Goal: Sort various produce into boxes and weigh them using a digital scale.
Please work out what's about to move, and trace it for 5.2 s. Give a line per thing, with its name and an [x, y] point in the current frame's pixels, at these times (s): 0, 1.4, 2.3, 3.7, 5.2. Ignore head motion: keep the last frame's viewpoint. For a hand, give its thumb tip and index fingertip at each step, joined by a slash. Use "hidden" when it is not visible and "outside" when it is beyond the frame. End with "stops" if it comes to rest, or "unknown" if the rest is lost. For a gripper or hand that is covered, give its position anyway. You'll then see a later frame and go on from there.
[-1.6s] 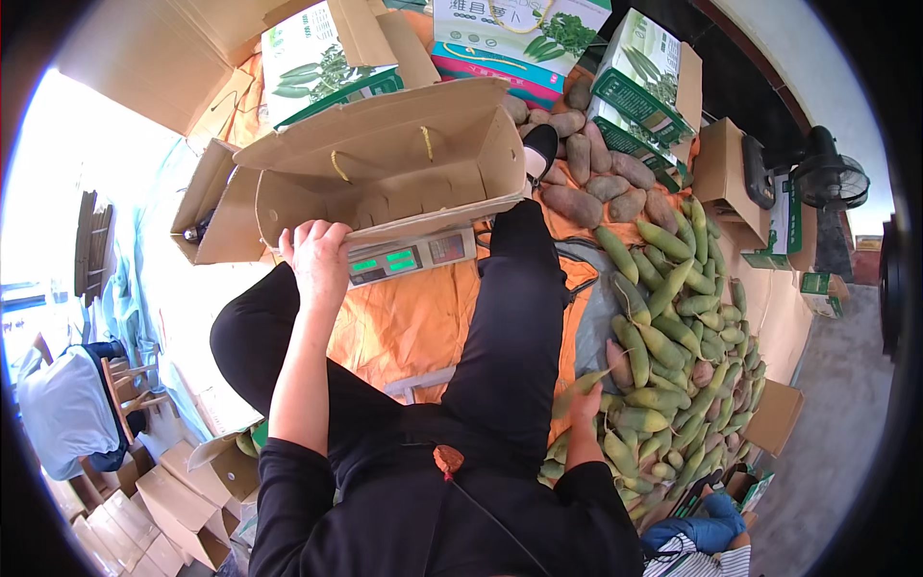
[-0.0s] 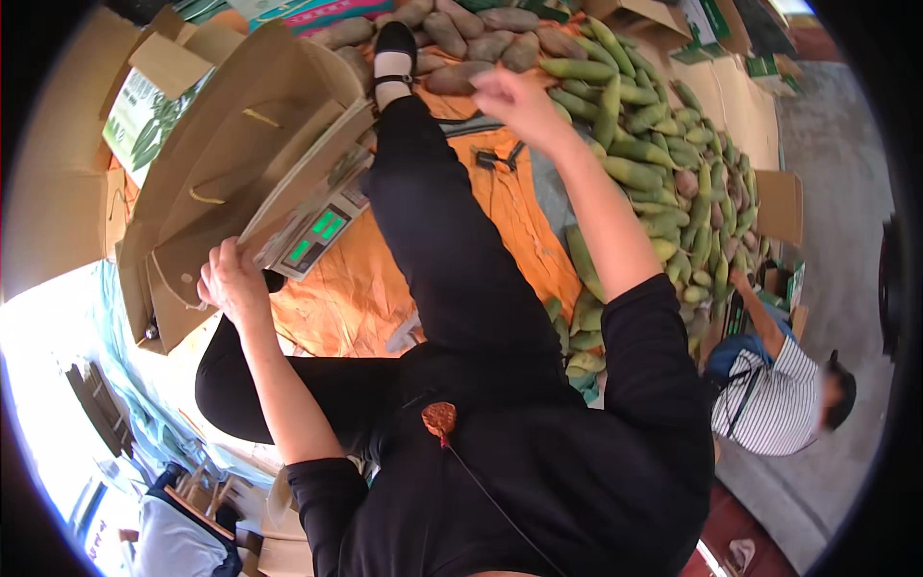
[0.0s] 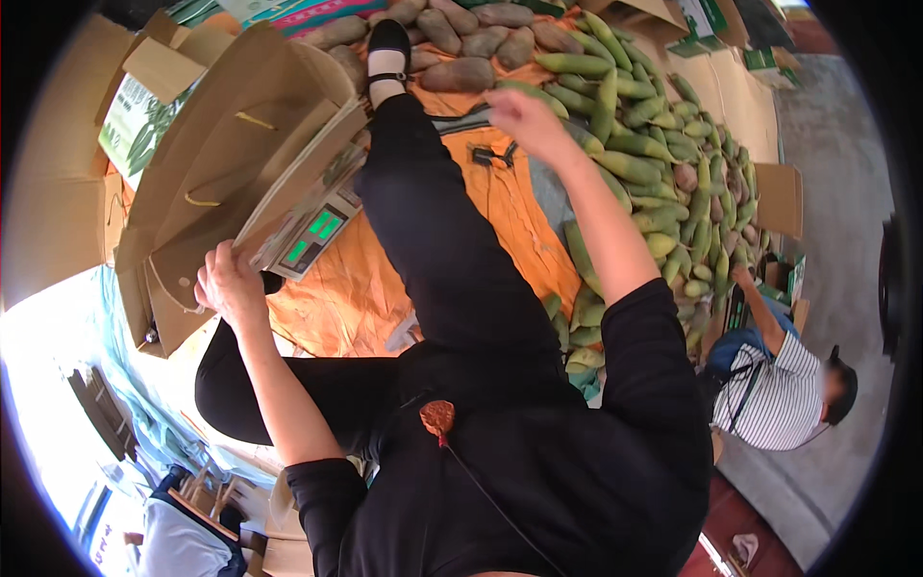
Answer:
long green radish: [581, 255] [580, 255] [562, 265] [553, 231] [453, 50]
left hand: [239, 256]/[230, 243] [236, 256]/[224, 242] [243, 255]/[238, 241] [247, 252]/[240, 241] [258, 246]/[259, 237]
right hand: [491, 119]/[489, 104] [585, 289]/[605, 280] [558, 297]/[563, 293] [550, 235]/[546, 238] [516, 102]/[522, 51]

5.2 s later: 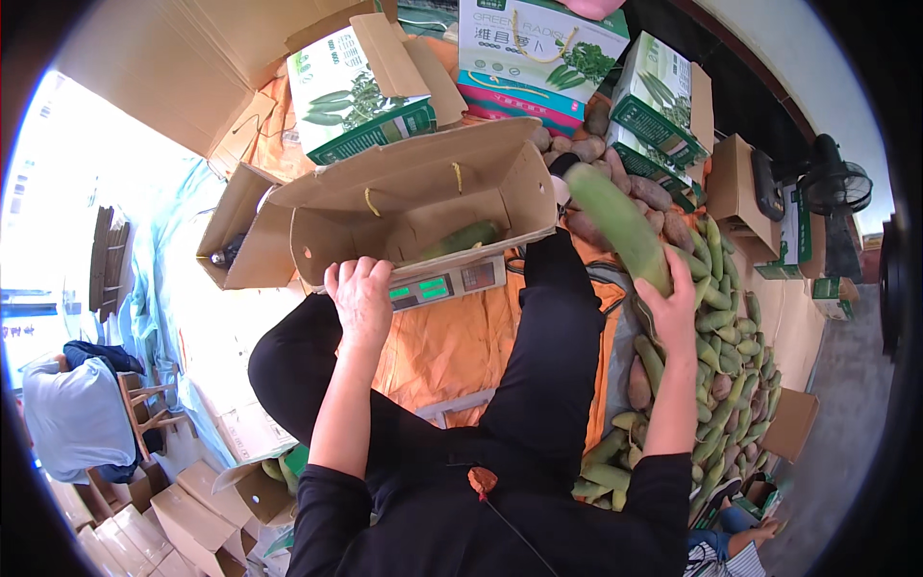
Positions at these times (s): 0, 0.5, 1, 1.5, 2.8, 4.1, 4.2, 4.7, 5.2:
long green radish: [620, 224] [396, 223] [408, 238] stops
plump green radish: [679, 408] [679, 408] [679, 408] [679, 408] [693, 294] [434, 239] hidden hidden hidden
left hand: [383, 277]/[387, 271] [381, 277]/[385, 270] [368, 278]/[369, 263] [362, 276]/[362, 262] [378, 272]/[383, 264] [381, 277]/[382, 269] [378, 274]/[379, 268] [372, 272]/[372, 260] [364, 265]/[361, 251]
right hand: [640, 284]/[661, 246] [432, 231]/[435, 214] [564, 194]/[567, 168] [638, 336]/[643, 331] [748, 301]/[742, 290] [414, 181]/[409, 187] [423, 183]/[418, 185] [431, 222]/[431, 206] [599, 355]/[596, 356]

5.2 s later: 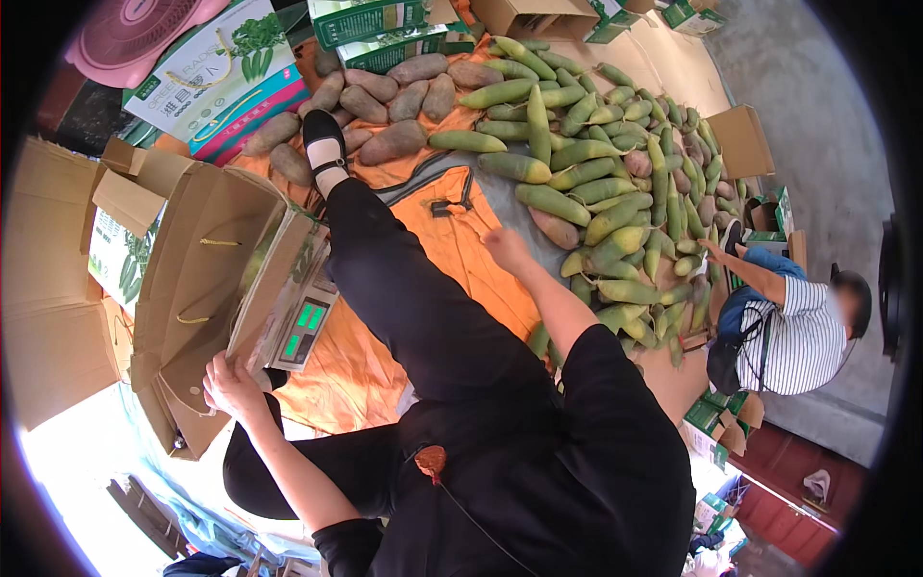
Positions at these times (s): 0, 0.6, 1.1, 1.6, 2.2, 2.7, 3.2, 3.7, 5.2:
dark green radish with yellow tip: [620, 245] [620, 245] [600, 238] [376, 126] [221, 293] [228, 311] stops
pale green radish with thin root: hidden hidden hidden hidden hidden hidden [616, 269] [606, 264] [366, 112]
left hand: [235, 362]/[224, 354] [234, 373]/[224, 364] [246, 364]/[238, 356] [245, 362]/[239, 355] [244, 362]/[240, 355] [244, 363]/[237, 353] [239, 358]/[228, 350] [236, 370]/[224, 362] [253, 381]/[211, 367]
right hand: [487, 239]/[487, 241] [601, 240]/[615, 250] [588, 237]/[588, 238] [393, 181]/[380, 122] [193, 338]/[201, 331] [321, 184]/[313, 176] [504, 300]/[506, 300] [584, 286]/[587, 273] [438, 41]/[435, 74]

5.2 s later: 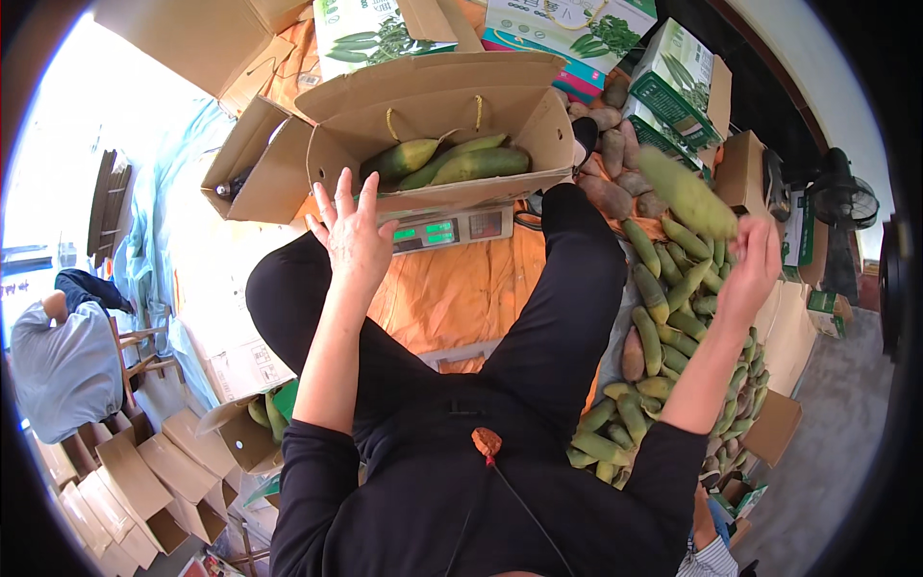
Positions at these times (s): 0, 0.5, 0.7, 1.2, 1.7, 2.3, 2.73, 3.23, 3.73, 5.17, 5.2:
pale green radish with thin root: [685, 192] [426, 162] [437, 188] stops
short green radish: hidden hidden hidden hidden [547, 409] [537, 413] [551, 415] [562, 408] [620, 310] [418, 167] [418, 167]
right hand: [761, 220]/[743, 229] [459, 117]/[450, 120] [538, 127]/[530, 113] [623, 333]/[621, 328] [530, 422]/[531, 424] [554, 426]/[555, 427] [526, 430]/[527, 407] [540, 422]/[540, 399] [620, 336]/[637, 320] [622, 207]/[630, 193] [627, 222]/[634, 210]

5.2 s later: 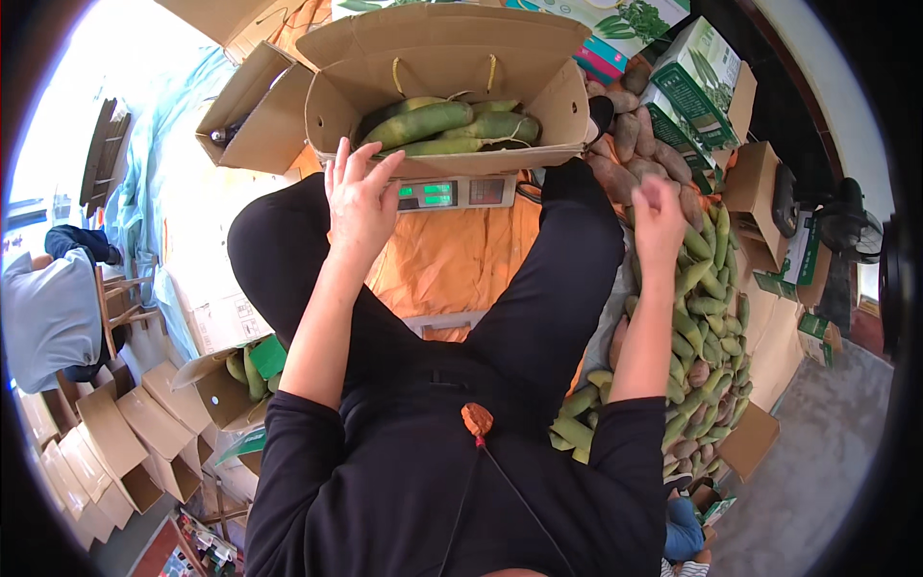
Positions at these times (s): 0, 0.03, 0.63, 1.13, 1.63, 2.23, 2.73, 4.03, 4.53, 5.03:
large green radish with pale tip: hidden hidden hidden hidden hidden hidden [631, 314] [460, 148] stops
left hand: [390, 187]/[399, 156] [391, 186]/[400, 156] [394, 188]/[400, 148] [373, 187]/[379, 147] [379, 185]/[386, 145] [377, 197]/[387, 155] [389, 199]/[401, 158] [350, 174]/[344, 120] [319, 108]/[304, 99] [330, 113]/[313, 106]
right hand: [630, 188]/[639, 175] [633, 205]/[641, 194] [539, 335]/[539, 332] [524, 338]/[527, 336] [604, 342]/[606, 339] [622, 322]/[636, 309] [625, 331]/[642, 317] [578, 104]/[592, 83] [598, 103]/[594, 104] [586, 92]/[580, 95]

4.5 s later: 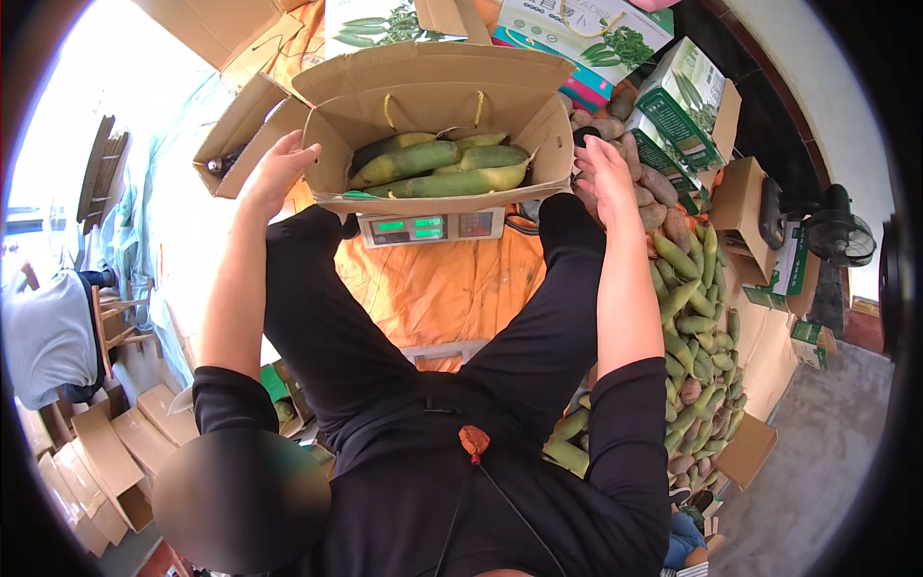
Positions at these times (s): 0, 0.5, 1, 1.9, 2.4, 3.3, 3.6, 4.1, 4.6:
open cardboard box with yellow rope handles: [437, 130] [436, 132] [437, 130] [402, 98] [118, 212] [214, 339] [213, 338] [206, 329] [206, 329]
long green radish: [479, 141] [479, 141] [479, 141] [483, 119] [228, 138] hidden hidden hidden hidden
plump green radish: [490, 157] [490, 157] [490, 157] [491, 135] [222, 161] hidden hidden hidden hidden
dark green radish with yellow tip: [392, 146] [392, 146] [392, 146] [382, 129] [175, 186] hidden hidden hidden hidden
short green radish: [407, 162] [407, 162] [407, 162] [392, 147] [181, 206] hidden hidden hidden hidden
large green radish with pale tip: [454, 183] [454, 183] [454, 183] [447, 170] [214, 217] [250, 347] [245, 350] hidden hidden
left hand: [318, 142]/[303, 131] [328, 148]/[312, 139] [335, 148]/[320, 136] [290, 122]/[281, 116] [83, 266]/[90, 242] [166, 346]/[153, 344] [150, 328]/[138, 321] [346, 209]/[350, 177] [374, 197]/[377, 169]
right hand: [588, 138]/[585, 137] [577, 127]/[571, 128] [562, 121]/[562, 122] [618, 90]/[608, 87] [277, 60]/[291, 48] [255, 304]/[258, 295] [248, 293]/[247, 289] [457, 96]/[454, 89] [657, 212]/[656, 209]

